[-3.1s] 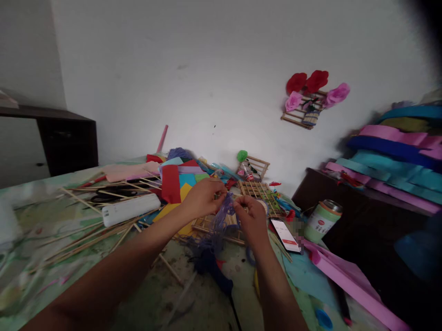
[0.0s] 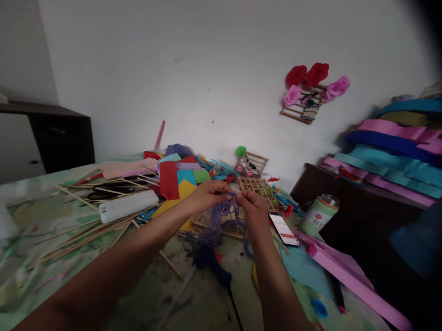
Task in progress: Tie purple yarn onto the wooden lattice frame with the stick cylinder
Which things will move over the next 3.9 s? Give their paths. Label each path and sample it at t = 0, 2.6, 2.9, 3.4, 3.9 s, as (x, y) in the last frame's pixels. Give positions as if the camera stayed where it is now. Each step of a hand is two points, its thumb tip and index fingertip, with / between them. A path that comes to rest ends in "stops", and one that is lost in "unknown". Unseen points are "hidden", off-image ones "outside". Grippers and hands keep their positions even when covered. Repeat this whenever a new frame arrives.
right hand: (237, 193)/(237, 202) (236, 193)/(234, 193) (229, 193)/(226, 198) (241, 190)/(237, 195) (243, 188)/(236, 197)

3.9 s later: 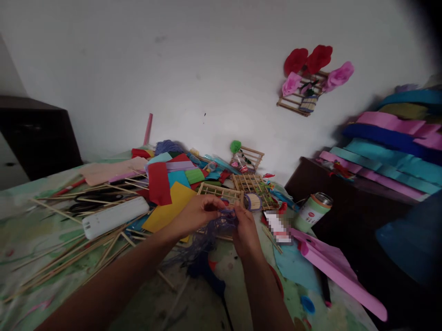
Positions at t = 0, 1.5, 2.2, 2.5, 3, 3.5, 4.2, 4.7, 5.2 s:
loose tangle of purple yarn: (213, 230) (213, 224) (221, 234) (228, 217) (167, 209) (171, 214) (172, 219) (173, 214) (173, 214)
bundle of purple yarn strands: (240, 247) (240, 247) (240, 247) (240, 247) (240, 247) (240, 240) (244, 234) (223, 214) (209, 217)
left hand: (222, 214)/(225, 210) (206, 185)/(207, 191) (221, 230)/(229, 223) (226, 249)/(237, 234) (172, 177)/(173, 181) (184, 191)/(185, 182) (179, 192)/(188, 187) (224, 200)/(229, 207) (221, 196)/(221, 204)
right hand: (235, 201)/(228, 209) (259, 197)/(242, 214) (260, 196)/(233, 196) (272, 200)/(240, 187) (287, 199)/(281, 209) (237, 228)/(236, 222) (243, 217)/(240, 215) (223, 211)/(219, 211) (208, 226)/(209, 221)

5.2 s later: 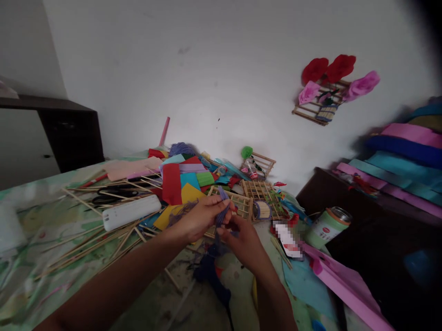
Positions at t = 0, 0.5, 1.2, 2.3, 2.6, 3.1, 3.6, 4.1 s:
bundle of purple yarn strands: (221, 222) (231, 221) (235, 216) (237, 217) (236, 216) stops
left hand: (234, 202)/(233, 209) (244, 226)/(230, 239) (241, 215)/(236, 223) (244, 215)/(236, 225) (242, 214)/(238, 222) (242, 213)/(239, 218) (243, 214)/(239, 220) (240, 210)/(235, 215)
right hand: (219, 230)/(220, 226) (236, 218)/(236, 215) (244, 212)/(240, 211) (240, 214)/(237, 213) (243, 214)/(240, 213) (242, 213)/(240, 211) (243, 213)/(241, 211) (251, 209)/(239, 207)

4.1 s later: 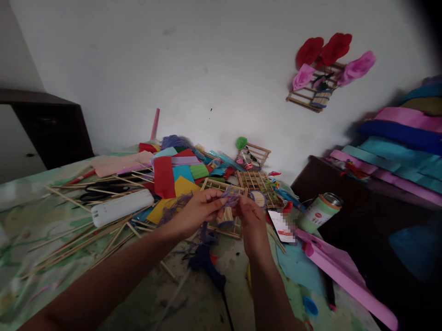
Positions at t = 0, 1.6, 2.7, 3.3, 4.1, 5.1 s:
loose tangle of purple yarn: (176, 208) (176, 208) (157, 232) (162, 229) stops
bundle of purple yarn strands: (227, 202) (300, 240) outside (208, 282) (200, 274) (206, 259)
right hand: (242, 197)/(231, 196) (345, 212)/(329, 228) (377, 324)/outside (250, 231)/(239, 241) (228, 238)/(217, 245) (219, 238)/(211, 238)

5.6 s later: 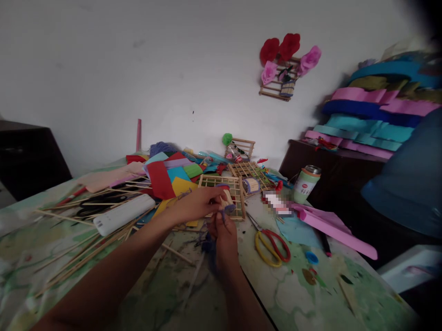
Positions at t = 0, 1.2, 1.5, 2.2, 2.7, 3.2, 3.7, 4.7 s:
bundle of purple yarn strands: (213, 242) (240, 228) (229, 223) (223, 224) (227, 225) (225, 225) (220, 223) (220, 222)
left hand: (226, 206)/(227, 202) (225, 214)/(225, 216) (233, 210)/(235, 213) (229, 208)/(230, 214) (223, 198)/(224, 200) (202, 169)/(199, 173) (228, 200)/(226, 203) (228, 209)/(230, 201)
right hand: (220, 211)/(214, 220) (255, 194)/(251, 202) (240, 198)/(235, 203) (232, 201)/(230, 199) (246, 200)/(244, 203) (241, 201)/(240, 204) (243, 198)/(235, 200) (239, 204)/(232, 198)

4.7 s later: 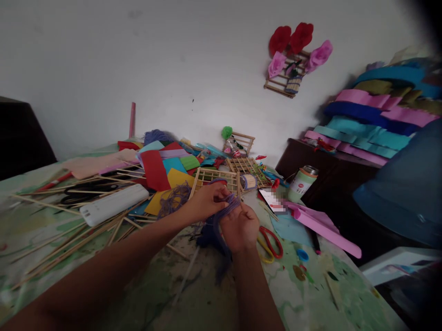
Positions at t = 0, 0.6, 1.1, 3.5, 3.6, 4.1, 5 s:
bundle of purple yarn strands: (218, 219) (218, 219) (218, 219) (254, 218) stops
stick cylinder with red and purple rim: (220, 186) hidden hidden (231, 187) stops
left hand: (227, 205)/(229, 198) (227, 205)/(230, 198) (228, 205)/(230, 198) (224, 182)/(227, 180) (225, 182)/(227, 180) (224, 182)/(229, 180) (231, 175)/(232, 174)
right hand: (239, 202)/(232, 195) (234, 203)/(232, 194) (234, 200)/(232, 194) (250, 208)/(246, 217) stops

